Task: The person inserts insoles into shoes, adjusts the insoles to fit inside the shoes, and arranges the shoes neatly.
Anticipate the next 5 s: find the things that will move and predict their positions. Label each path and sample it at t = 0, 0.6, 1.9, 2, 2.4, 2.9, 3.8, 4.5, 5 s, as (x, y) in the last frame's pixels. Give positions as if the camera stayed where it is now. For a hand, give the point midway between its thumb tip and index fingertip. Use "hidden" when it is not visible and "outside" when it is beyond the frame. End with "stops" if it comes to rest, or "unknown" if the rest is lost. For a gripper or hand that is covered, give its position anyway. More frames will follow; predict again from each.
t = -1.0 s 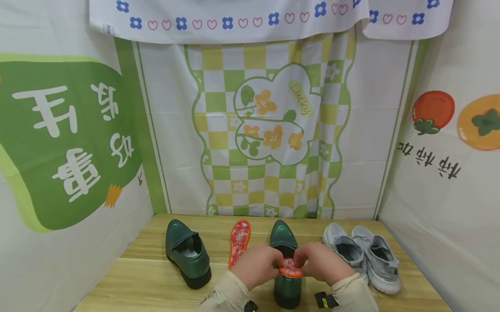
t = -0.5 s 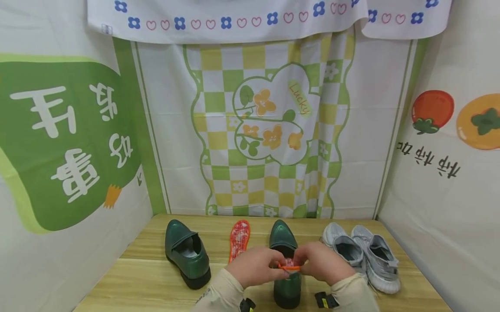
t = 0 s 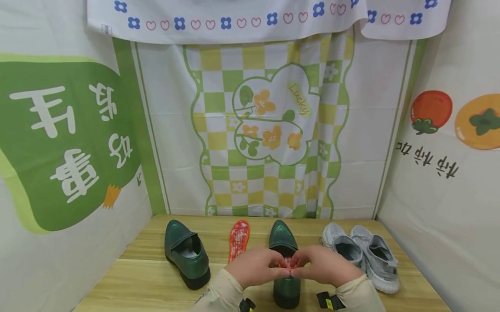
left hand: (282, 271) (281, 269) (277, 286) stops

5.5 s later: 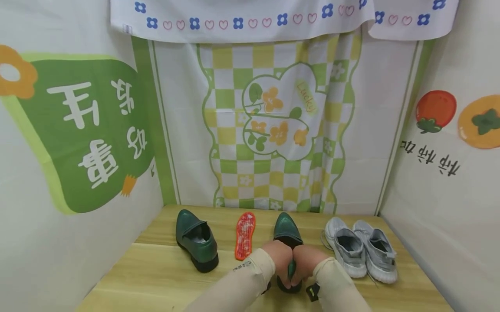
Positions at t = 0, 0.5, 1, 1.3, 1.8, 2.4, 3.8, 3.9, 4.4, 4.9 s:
green leather loafer: (288, 245) (288, 245) (289, 246) (289, 246) (288, 247) (290, 251) (311, 242) stops
red patterned insole: hidden hidden hidden hidden hidden (292, 254) (313, 244) stops
left hand: (279, 275) (279, 275) (280, 275) (279, 274) (281, 272) (282, 260) (301, 245) (295, 240) (216, 206) (188, 226)
right hand: (287, 277) (287, 277) (287, 277) (287, 276) (283, 271) (286, 259) (310, 246) stops

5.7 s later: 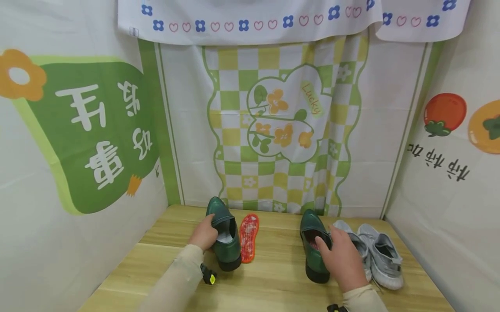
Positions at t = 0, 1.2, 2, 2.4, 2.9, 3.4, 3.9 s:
green leather loafer: (224, 234) (278, 257) (278, 257) (277, 257) (279, 259) stops
left hand: (207, 220) (264, 239) (262, 239) (259, 242) (260, 244) (259, 246) (269, 242)
right hand: (313, 231) (277, 251) (280, 244) (284, 247) (287, 250) (289, 253) (274, 242)

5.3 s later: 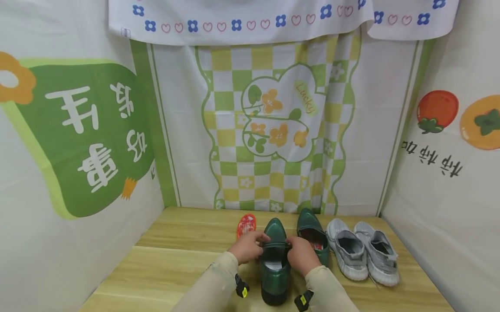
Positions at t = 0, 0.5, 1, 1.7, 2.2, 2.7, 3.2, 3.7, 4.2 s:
red patterned insole: (246, 228) (246, 228) (246, 234) (250, 228) (283, 241) (277, 254) (279, 271) (276, 277) (279, 275)
left hand: (259, 245) (258, 244) (242, 247) (244, 227) (266, 230) (262, 246) (261, 264) stops
right hand: (280, 244) (280, 244) (276, 238) (271, 237) (276, 233) (271, 255) (269, 266) (277, 263) (275, 266)

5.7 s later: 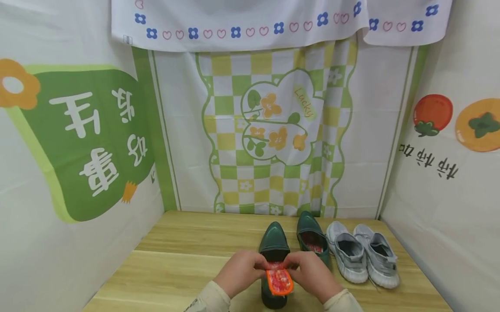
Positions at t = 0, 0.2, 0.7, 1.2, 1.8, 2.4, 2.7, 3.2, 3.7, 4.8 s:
red patterned insole: (279, 277) (279, 277) (279, 278) (279, 276) (279, 271) (278, 270) (277, 270) (276, 268) stops

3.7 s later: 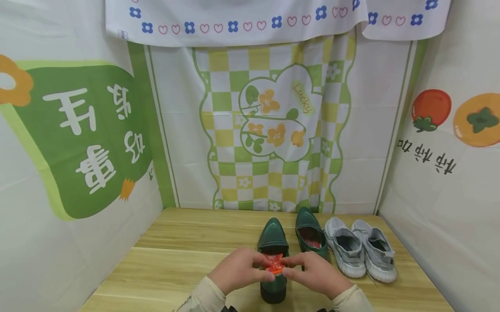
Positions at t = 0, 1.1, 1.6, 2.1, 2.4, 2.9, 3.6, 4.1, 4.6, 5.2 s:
left hand: (267, 272) (265, 269) (266, 264) (266, 277) (265, 285) (262, 285) (262, 283) stops
right hand: (273, 263) (269, 264) (267, 261) (269, 276) (265, 282) (269, 282) (269, 279) (269, 276) stops

